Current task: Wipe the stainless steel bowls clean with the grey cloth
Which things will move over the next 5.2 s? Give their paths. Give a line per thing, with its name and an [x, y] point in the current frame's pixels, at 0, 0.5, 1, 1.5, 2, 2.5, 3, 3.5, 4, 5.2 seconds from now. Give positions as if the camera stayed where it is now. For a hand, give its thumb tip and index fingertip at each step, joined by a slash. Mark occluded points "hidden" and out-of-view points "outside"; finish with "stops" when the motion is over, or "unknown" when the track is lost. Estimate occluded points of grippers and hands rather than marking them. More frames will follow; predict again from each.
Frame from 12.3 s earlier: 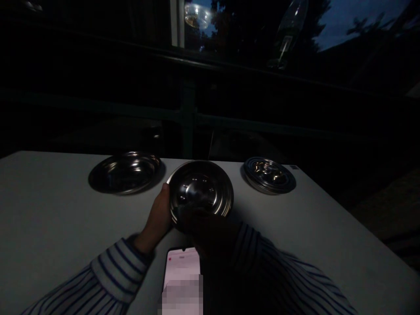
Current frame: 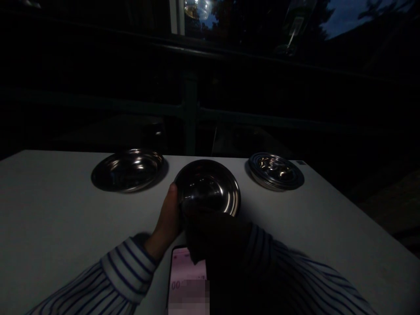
dark grey cloth: [196, 228] [220, 223] [216, 226] [205, 223] [206, 227] [197, 225] [197, 225] [214, 227] [207, 228] [200, 224]
right hand: [190, 238]/[182, 221] [220, 237]/[207, 224] [218, 241]/[204, 228] [202, 231]/[190, 218] [203, 234]/[193, 223] [191, 234]/[180, 220] [189, 223]/[181, 209] [210, 232]/[207, 225] [205, 236]/[194, 224] [194, 233]/[186, 219]

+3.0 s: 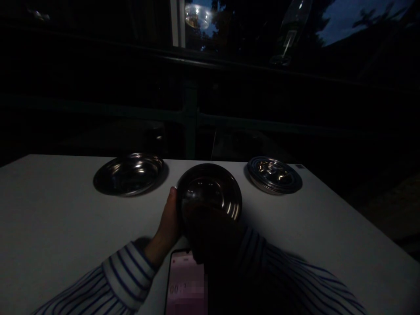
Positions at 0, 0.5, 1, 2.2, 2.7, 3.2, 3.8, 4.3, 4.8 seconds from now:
dark grey cloth: [197, 228] [214, 231] [207, 232] [200, 227] [208, 231] [197, 236] [207, 231] [201, 224] [216, 229]
right hand: [189, 227]/[181, 213] [210, 236]/[206, 229] [205, 240]/[193, 228] [193, 237]/[185, 223] [209, 237]/[202, 231] [194, 244]/[184, 230] [203, 247]/[196, 233] [192, 241]/[185, 225] [210, 246]/[203, 228]

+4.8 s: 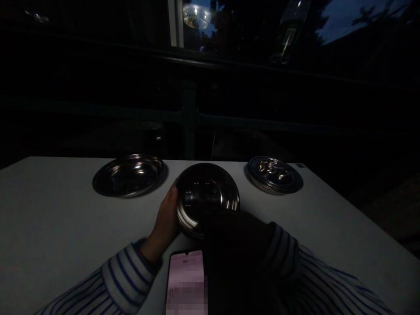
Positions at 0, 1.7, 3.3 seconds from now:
dark grey cloth: [216, 230] [203, 233] [196, 237]
right hand: [210, 247]/[202, 229] [205, 245]/[193, 236] [188, 247]/[178, 230]

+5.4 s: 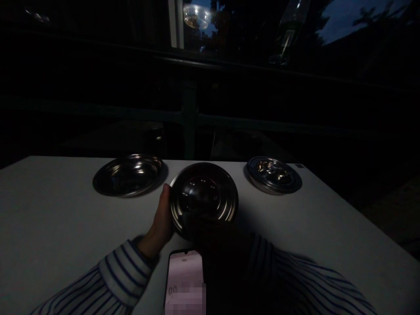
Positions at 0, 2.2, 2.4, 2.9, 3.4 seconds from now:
dark grey cloth: [199, 234] [199, 232] [198, 231] [216, 236] [197, 238]
left hand: [169, 182]/[188, 184] [177, 185]/[193, 186] [179, 186]/[196, 187] [177, 185]/[192, 188] [171, 186]/[186, 188]
right hand: [198, 244]/[185, 233] [190, 240]/[183, 220] [190, 239]/[182, 217] [206, 243]/[199, 230] [185, 247]/[175, 228]

